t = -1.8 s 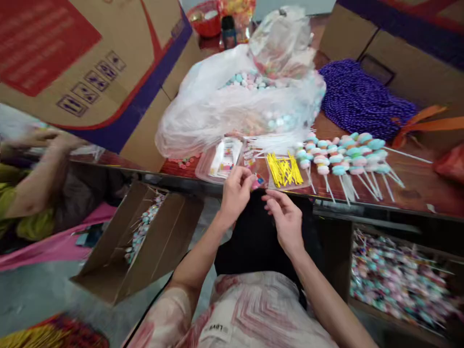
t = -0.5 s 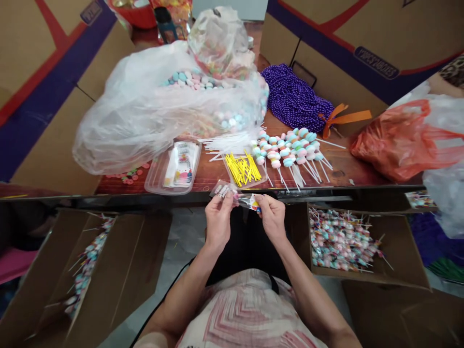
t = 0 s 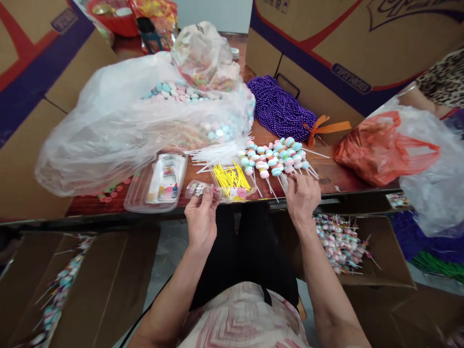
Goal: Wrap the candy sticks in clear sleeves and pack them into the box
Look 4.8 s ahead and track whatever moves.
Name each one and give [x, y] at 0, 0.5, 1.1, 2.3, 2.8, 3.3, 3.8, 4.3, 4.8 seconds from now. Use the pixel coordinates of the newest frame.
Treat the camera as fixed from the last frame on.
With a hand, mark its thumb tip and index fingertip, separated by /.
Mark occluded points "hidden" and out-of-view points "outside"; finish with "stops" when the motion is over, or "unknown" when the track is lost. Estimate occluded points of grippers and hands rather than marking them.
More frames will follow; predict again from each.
clear printed candy sleeve: [216, 192] [216, 184] [210, 192] [205, 198] [202, 198] [211, 201] [208, 201] [209, 199] [215, 203]
pastel marshmallow candy stick: hidden [301, 162] [249, 202] [231, 211] [227, 215] [226, 212] [218, 210] [214, 206] [215, 203]
left hand: [212, 185]/[208, 189] [208, 176]/[208, 184] [204, 184]/[203, 188] [209, 198]/[208, 196] [213, 201]/[212, 199] [221, 206]/[219, 202] [216, 206]/[220, 205] [221, 210]/[224, 209] [229, 214]/[231, 212]
right hand: [293, 177]/[291, 177] [300, 175]/[294, 178] [275, 214]/[271, 217] [252, 227]/[250, 231] [241, 233]/[242, 241] [240, 232]/[239, 240] [231, 230]/[233, 240] [225, 226]/[228, 236] [226, 219]/[229, 231]

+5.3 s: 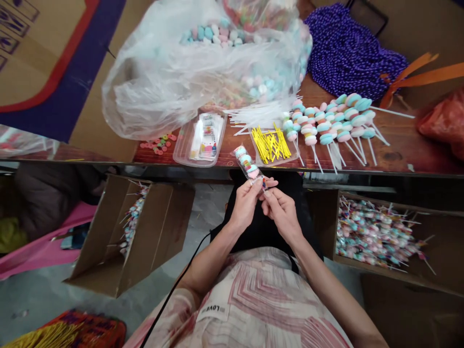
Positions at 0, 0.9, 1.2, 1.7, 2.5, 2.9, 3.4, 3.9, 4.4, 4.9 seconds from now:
clear printed candy sleeve: [249, 166] [241, 172] [238, 169] [223, 155] [243, 156] [269, 164] [279, 169] [295, 178] [296, 175] [312, 221]
pastel marshmallow candy stick: [249, 166] [241, 172] [238, 169] [223, 157] [243, 158] [268, 166] [278, 171] [294, 179] [295, 176] [312, 220]
gold twist tie: hidden hidden hidden hidden [249, 176] [253, 180] [263, 179] [283, 195] [288, 191] [330, 205]
left hand: [265, 180]/[270, 182] [257, 181]/[260, 180] [253, 182]/[258, 177] [234, 169]/[239, 169] [246, 172]/[243, 176] [259, 179]/[254, 178] [272, 181]/[266, 187] [286, 192]/[283, 190] [297, 194]/[288, 192] [322, 196]/[321, 209]
right hand: [263, 191]/[262, 203] [259, 191]/[257, 197] [253, 187]/[253, 196] [270, 151]/[267, 155] [257, 173]/[259, 178] [258, 183]/[264, 189] [274, 188]/[275, 193] [289, 192]/[285, 192] [292, 198]/[281, 195] [330, 211]/[324, 216]

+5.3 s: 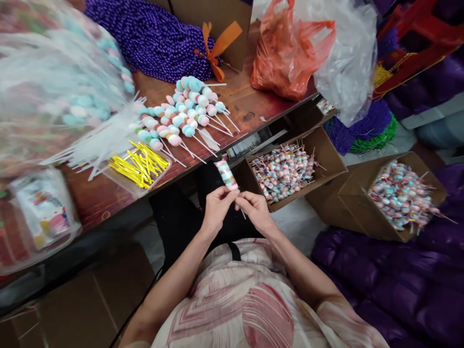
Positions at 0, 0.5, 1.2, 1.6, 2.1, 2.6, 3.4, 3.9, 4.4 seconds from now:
clear printed candy sleeve: hidden hidden hidden hidden [43, 208] [100, 192] [127, 195] [128, 192] [104, 191]
left hand: [240, 190]/[237, 194] [212, 192]/[212, 191] [186, 196]/[191, 196] [35, 212]/[44, 204] [27, 200]/[36, 200] [115, 200]/[124, 195] [126, 190]/[143, 191] [110, 190]/[124, 191] [82, 185]/[100, 191]
right hand: [236, 196]/[236, 207] [275, 169]/[273, 170] unknown

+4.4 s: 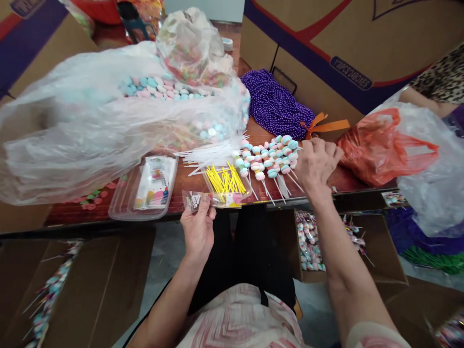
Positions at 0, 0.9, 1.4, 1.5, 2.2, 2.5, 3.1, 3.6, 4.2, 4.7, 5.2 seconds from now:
clear printed candy sleeve: [212, 201] [218, 199] [217, 190] [216, 189] [215, 194] [219, 201] [213, 200] [216, 201] [209, 205] [188, 214] [185, 200]
pastel marshmallow candy stick: hidden hidden [292, 155] [291, 160] [254, 202] [244, 206] [228, 207] [218, 204] [209, 205] [188, 214] [186, 202]
left hand: [210, 194]/[204, 197] [217, 193]/[210, 197] [210, 181]/[207, 188] [210, 178]/[207, 187] [209, 186]/[205, 189] [213, 192]/[211, 191] [223, 201]/[220, 197] [227, 209]/[227, 205] [222, 214]/[225, 210] [200, 232]/[210, 217] [191, 220]/[195, 217]
right hand: [300, 152]/[296, 153] [290, 168]/[287, 171] [299, 170]/[293, 170] [300, 174]/[294, 174] [275, 211]/[270, 212] [266, 215]/[260, 217] [247, 223]/[238, 223] [233, 217]/[238, 224] [225, 230]/[228, 242] [206, 227]/[209, 243] [234, 184]/[235, 182]

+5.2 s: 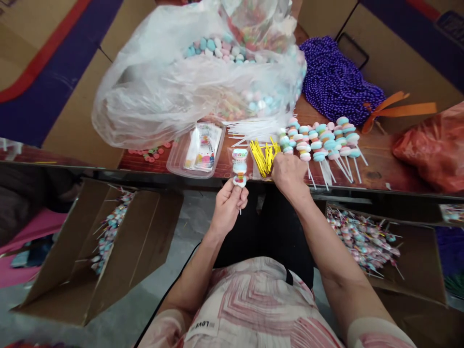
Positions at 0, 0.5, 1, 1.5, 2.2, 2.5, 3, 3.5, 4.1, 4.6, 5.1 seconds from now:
clear printed candy sleeve: [240, 166] [238, 157] [239, 155] [239, 154] [252, 158] [265, 162] [282, 174] [284, 178] [271, 169] [268, 218] [291, 199]
pastel marshmallow candy stick: [240, 168] [238, 159] [239, 157] [239, 156] [251, 160] [265, 164] [281, 176] [283, 179] [271, 171] [269, 216] [291, 201]
gold twist tie: hidden hidden hidden hidden [243, 177] [252, 179] [270, 197] [272, 197] [267, 191] [273, 198] [287, 211]
left hand: [245, 184]/[245, 184] [241, 173]/[239, 180] [241, 174]/[233, 176] [241, 173]/[233, 173] [252, 174]/[243, 175] [261, 181]/[255, 184] [275, 194]/[269, 194] [273, 197]/[270, 191] [274, 193]/[265, 194] [255, 192]/[267, 210] [286, 208]/[291, 222]
right hand: [279, 163]/[277, 162] [279, 156]/[276, 155] [262, 160]/[264, 159] [269, 154]/[266, 155] [256, 175]/[257, 182] [260, 182]/[261, 189] [273, 193]/[269, 192] [275, 193]/[275, 195] [271, 197]/[263, 197] [278, 198]/[277, 207] [293, 219]/[289, 217]

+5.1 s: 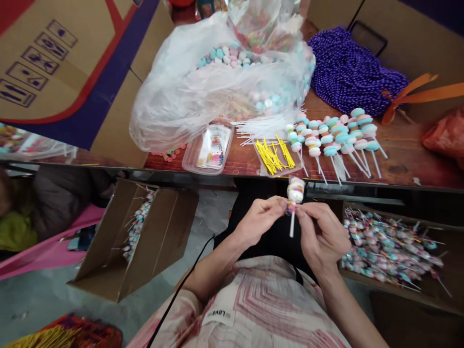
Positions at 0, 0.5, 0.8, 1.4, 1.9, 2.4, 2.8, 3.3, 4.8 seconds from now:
clear printed candy sleeve: [295, 191] [316, 183] [379, 201] hidden hidden hidden hidden hidden hidden
pastel marshmallow candy stick: [295, 193] [316, 185] [375, 204] hidden hidden hidden hidden hidden hidden
gold twist tie: [291, 203] [310, 208] [354, 215] hidden hidden hidden hidden hidden hidden
clear printed candy sleeve: hidden hidden hidden [213, 151] [265, 164] [268, 179] [270, 181] [260, 169] [255, 165]
pastel marshmallow candy stick: hidden hidden hidden hidden [316, 141] [316, 141] [316, 141] [313, 137] [292, 181]
left hand: [289, 199]/[296, 215] [309, 209]/[314, 214] [260, 169]/[262, 170] [206, 143]/[204, 144] [277, 183]/[266, 177] [287, 182]/[278, 181] [272, 175]/[266, 178] [257, 163]/[253, 169] [253, 158]/[250, 161]
right hand: [298, 212]/[293, 209] [303, 220]/[303, 218] [337, 220]/[337, 220] [289, 203]/[286, 202] [276, 183]/[276, 185] [289, 183]/[286, 190] [296, 177]/[298, 197] [305, 150]/[302, 153] [324, 199]/[316, 202]

